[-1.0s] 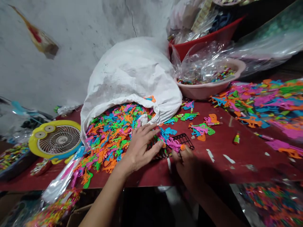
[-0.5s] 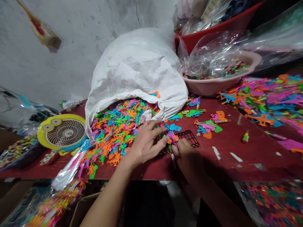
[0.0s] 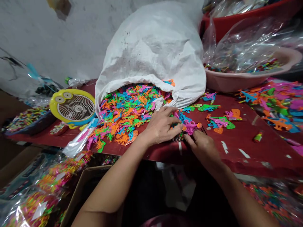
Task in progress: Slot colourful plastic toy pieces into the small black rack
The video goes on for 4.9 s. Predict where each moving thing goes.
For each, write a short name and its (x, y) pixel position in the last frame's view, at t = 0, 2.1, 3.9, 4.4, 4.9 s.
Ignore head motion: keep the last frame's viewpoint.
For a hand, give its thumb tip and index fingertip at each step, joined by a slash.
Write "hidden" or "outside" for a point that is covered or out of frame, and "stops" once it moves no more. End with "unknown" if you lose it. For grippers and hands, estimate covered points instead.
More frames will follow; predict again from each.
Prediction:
right hand: (186, 134)/(187, 138) (174, 137)/(174, 137) (219, 148)/(209, 145) (275, 107)/(281, 108) (263, 105)/(263, 102)

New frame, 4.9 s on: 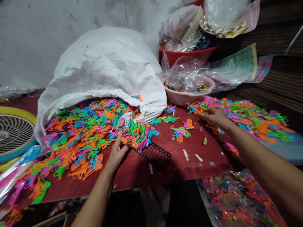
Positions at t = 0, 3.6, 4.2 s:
small black rack: (150, 151) (141, 162) (140, 164)
long pink and orange toy piece: hidden (166, 153) (156, 153)
left hand: (131, 143)/(129, 138) (137, 166)/(135, 152) (137, 166)/(135, 154)
right hand: (203, 116)/(203, 113) (155, 163)/(155, 162) (149, 160)/(156, 167)

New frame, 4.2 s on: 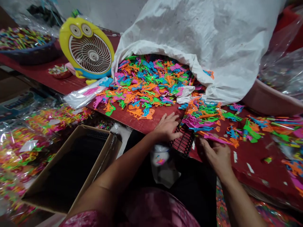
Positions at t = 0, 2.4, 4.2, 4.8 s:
small black rack: (185, 137) (203, 128) (210, 144) (211, 148)
green and orange toy piece: hidden hidden (274, 160) (252, 164)
left hand: (182, 136)/(181, 126) (212, 132)/(209, 132) (205, 137)/(190, 106) (212, 151)/(188, 123)
right hand: (202, 139)/(204, 148) (198, 135)/(193, 135) (245, 157)/(235, 161) (228, 161)/(223, 174)

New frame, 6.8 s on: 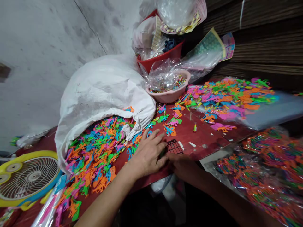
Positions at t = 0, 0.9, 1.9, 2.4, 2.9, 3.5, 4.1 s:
small black rack: (166, 150) (156, 150) (152, 157) (155, 155) (157, 156) (155, 156) (153, 159)
green and orange toy piece: hidden (154, 151) (147, 160) stops
green and pink toy piece: (174, 122) (171, 122) (147, 149) (147, 143) (145, 150) (147, 152) (148, 153)
left hand: (168, 159)/(169, 146) (156, 157)/(155, 146) (147, 164)/(150, 157) (146, 165)/(151, 155) (145, 166)/(151, 153) (145, 162)/(153, 147) (147, 165)/(145, 161)
right hand: (171, 162)/(167, 163) (168, 125)/(167, 124) (147, 152)/(147, 150) (148, 151)/(146, 148) (150, 150)/(151, 149) (147, 153)/(147, 153) (150, 155)/(146, 151)

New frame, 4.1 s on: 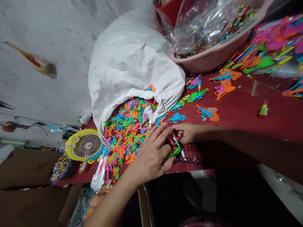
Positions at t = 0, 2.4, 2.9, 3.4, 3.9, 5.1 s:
small black rack: (182, 152) (171, 152) (176, 143) (173, 145) (176, 144) (169, 149)
green and pink toy piece: (175, 140) (176, 146) hidden hidden hidden hidden
blue and orange toy piece: (294, 90) (294, 90) (294, 90) outside (217, 111) (177, 128)
left hand: (174, 158)/(172, 153) (173, 155)/(176, 138) (170, 138)/(167, 127) (175, 145)/(170, 123) (176, 138)/(171, 127) (174, 140)/(170, 120)
right hand: (178, 143)/(172, 138) (177, 141)/(176, 140) (263, 105)/(254, 104) outside/(302, 72) (213, 119)/(224, 122) (180, 136)/(180, 133)

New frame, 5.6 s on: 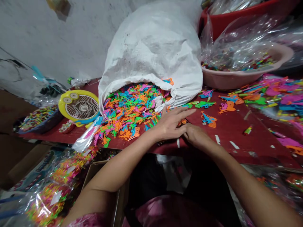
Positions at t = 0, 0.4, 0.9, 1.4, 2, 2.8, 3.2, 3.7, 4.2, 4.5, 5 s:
small black rack: (173, 132) (173, 129) (173, 130) (168, 132) (159, 137) (159, 142) (159, 141) (160, 140) (161, 140) (173, 137) (172, 137)
left hand: (185, 125)/(195, 117) (183, 120)/(182, 123) (180, 123)/(179, 124) (171, 127)/(177, 128) (162, 148)/(163, 145) (153, 140)/(152, 142) (153, 139)/(151, 141) (152, 138)/(152, 140) (156, 140)/(154, 139) (165, 137)/(163, 137) (166, 138)/(163, 136)
right hand: (180, 129)/(180, 132) (177, 130)/(176, 132) (179, 130)/(179, 132) (175, 133)/(174, 135) (177, 134)/(174, 129) (170, 147)/(168, 142) (170, 148)/(167, 142) (170, 148)/(167, 142) (242, 139)/(234, 133) (296, 122)/(294, 122) unknown

